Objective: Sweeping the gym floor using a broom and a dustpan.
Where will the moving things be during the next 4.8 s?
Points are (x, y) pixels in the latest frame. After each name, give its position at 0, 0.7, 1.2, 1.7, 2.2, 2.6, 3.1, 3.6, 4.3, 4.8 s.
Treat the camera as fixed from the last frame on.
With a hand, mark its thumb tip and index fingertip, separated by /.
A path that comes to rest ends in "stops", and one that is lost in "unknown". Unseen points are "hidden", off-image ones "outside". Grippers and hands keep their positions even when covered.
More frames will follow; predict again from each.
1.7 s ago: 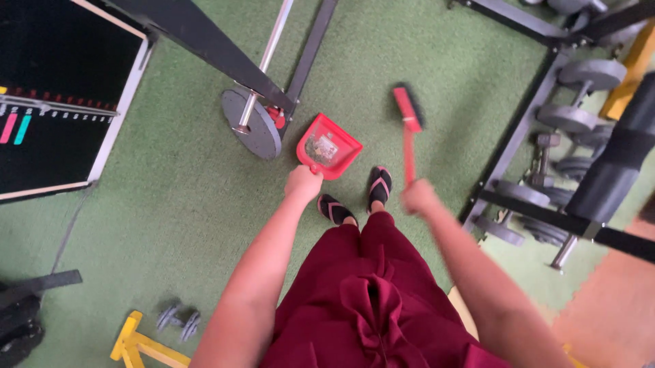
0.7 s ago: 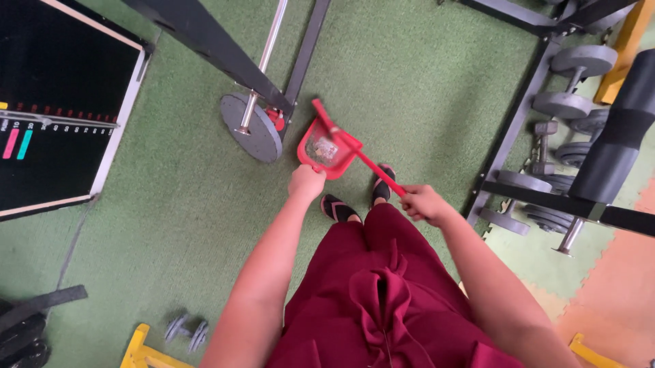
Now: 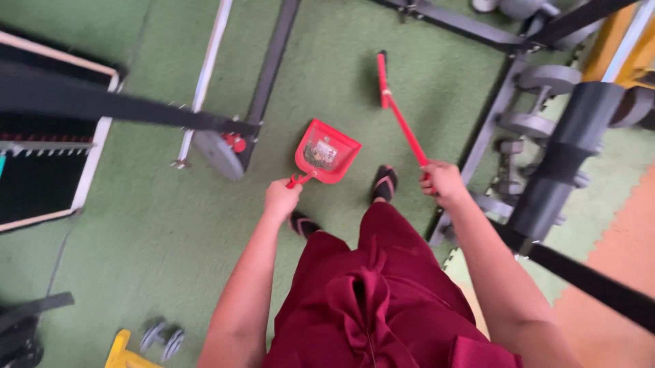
red broom with black bristles: (399, 116) (450, 106) (443, 96) (459, 64) (335, 81) (341, 11) (328, 15) (332, 17) (308, 69) (300, 103)
red long-handled dustpan: (324, 154) (395, 112) (392, 107) (328, 71) (303, 69) (291, 67) (278, 65) (284, 67) (281, 124) (276, 151)
left hand: (299, 185)/(297, 185) (381, 138)/(372, 144) (358, 132)/(350, 130) (311, 108)/(303, 104) (292, 88)/(288, 96) (273, 110)/(270, 110) (283, 94)/(279, 101) (279, 101)/(271, 107) (291, 158)/(287, 164) (284, 191)/(281, 195)
right hand: (423, 170)/(418, 165) (451, 165)/(454, 167) (507, 150)/(492, 143) (448, 109)/(451, 110) (373, 126)/(371, 125) (393, 43)/(388, 41) (356, 75)/(364, 70) outside/(394, 2) (353, 111)/(356, 108) (357, 55)/(357, 59)

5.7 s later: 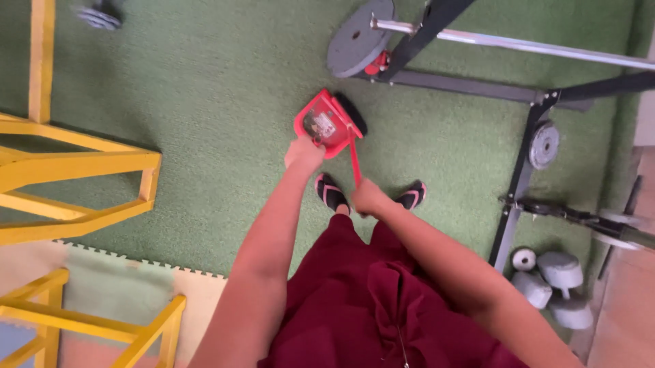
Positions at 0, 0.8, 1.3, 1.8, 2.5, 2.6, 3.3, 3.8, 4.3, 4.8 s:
red broom with black bristles: (353, 148) (292, 77) outside outside (281, 19) (282, 17) (218, 13) outside outside outside
red long-handled dustpan: (321, 126) (256, 103) (230, 61) (232, 46) (222, 76) (219, 77) (191, 52) outside outside outside
left hand: (322, 147)/(313, 145) (237, 156)/(231, 151) (223, 107)/(214, 107) (223, 86)/(217, 91) (217, 97)/(214, 105) (215, 97)/(213, 104) (148, 79)/(150, 82) outside outside outside
right hand: (366, 209)/(366, 206) (344, 125)/(337, 126) outside (329, 54)/(333, 55) (324, 73)/(325, 76) (315, 77)/(314, 78) (270, 58)/(273, 57) outside outside outside

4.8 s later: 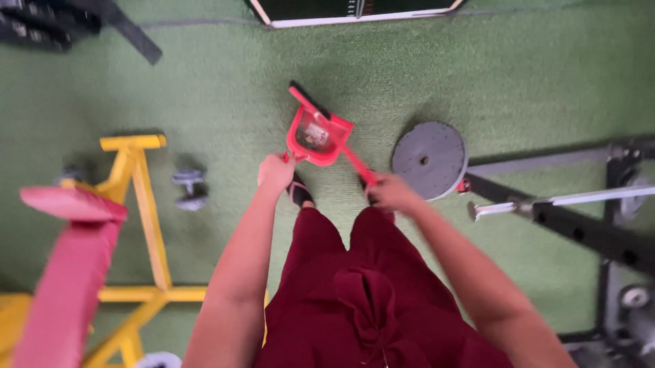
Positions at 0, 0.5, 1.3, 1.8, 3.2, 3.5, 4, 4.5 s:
red broom with black bristles: (340, 144) (405, 123) (352, 127) (560, 86) (553, 106) (512, 92) (514, 16) outside
red long-handled dustpan: (317, 136) (272, 136) (304, 110) (426, 49) (481, 4) (483, 6) (483, 0) outside
left hand: (293, 159)/(286, 161) (232, 154)/(228, 147) (258, 120)/(256, 114) (373, 66)/(367, 57) outside (450, 1)/(442, 1) outside outside
right hand: (369, 196)/(369, 196) (394, 165)/(395, 169) (383, 189)/(380, 179) (540, 142)/(536, 137) (506, 151)/(504, 147) (454, 106)/(450, 115) (472, 88)/(472, 80) (601, 98)/(599, 94)

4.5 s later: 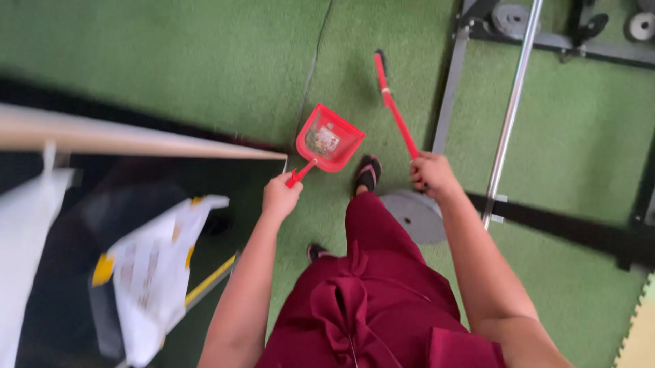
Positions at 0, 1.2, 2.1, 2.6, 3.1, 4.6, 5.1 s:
red broom with black bristles: (395, 111) (399, 61) (348, 63) outside outside (375, 9) outside
red long-handled dustpan: (327, 141) (345, 86) (326, 80) (348, 14) outside (346, 26) outside
left hand: (299, 184)/(296, 175) (331, 104)/(323, 113) (313, 96)/(310, 105) (328, 53)/(327, 60) (352, 29)/(348, 39) (325, 46)/(319, 54) (259, 38)/(256, 43)
right hand: (413, 163)/(410, 158) (456, 106)/(444, 101) (394, 108)/(383, 101) outside outside (425, 49)/(414, 48) outside

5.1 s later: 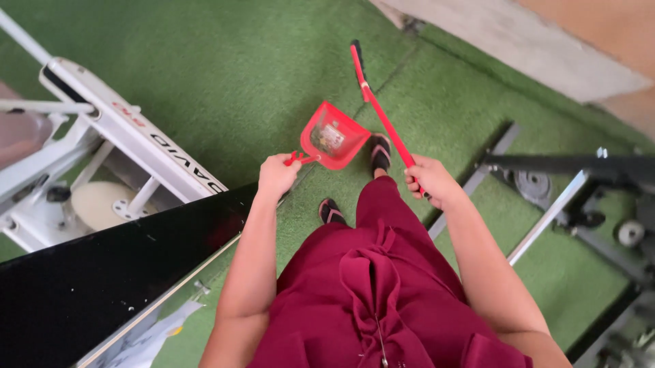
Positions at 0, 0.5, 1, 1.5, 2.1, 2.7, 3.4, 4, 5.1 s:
red broom with black bristles: (381, 113) (402, 20) (334, 70) (342, 15) (262, 105) (222, 10) (190, 16) outside (180, 61)
red long-handled dustpan: (333, 138) (292, 97) (285, 91) (271, 95) (242, 105) (222, 96) (217, 98) (213, 107) (224, 130)
left hand: (298, 164)/(294, 160) (278, 126)/(271, 125) (283, 112)/(278, 120) (260, 121)/(254, 126) (241, 128)/(240, 134) (226, 141)/(223, 146) (242, 123)/(243, 134) (242, 136)/(245, 147) (238, 147)/(247, 155)
right hand: (407, 172)/(401, 167) (440, 49)/(435, 46) (358, 115)/(353, 112) (399, 12)/(392, 14) (302, 131)/(294, 133) (262, 2)/(263, 10) (246, 34)/(247, 25) outside outside/(201, 1)

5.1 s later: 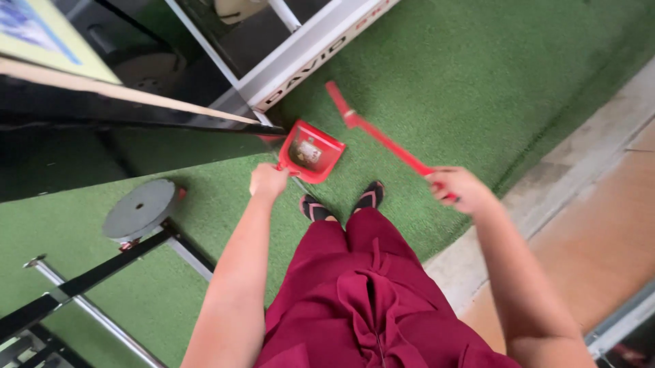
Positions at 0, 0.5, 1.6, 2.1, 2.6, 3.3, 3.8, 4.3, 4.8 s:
red broom with black bristles: (379, 137) (340, 149) (354, 87) (357, 125) (365, 143) (408, 195) (549, 153) (577, 138) (540, 150)
red long-handled dustpan: (309, 153) (296, 161) (310, 161) (314, 164) (312, 182) (332, 197) (431, 167) (497, 144) (494, 141)
left hand: (288, 169)/(281, 171) (284, 177)/(278, 179) (304, 200)/(301, 203) (308, 192)/(305, 201) (307, 204)/(302, 210) (315, 215)/(309, 220) (400, 196)/(392, 191) (479, 169)/(466, 165) (476, 162)/(462, 162)
right hand: (429, 178)/(425, 176) (348, 205)/(353, 205) (376, 139)/(380, 135) (424, 134)/(415, 131) (384, 190)/(386, 190) (447, 240)/(447, 241) (560, 193)/(559, 198) (560, 180)/(556, 186) (577, 209)/(562, 194)

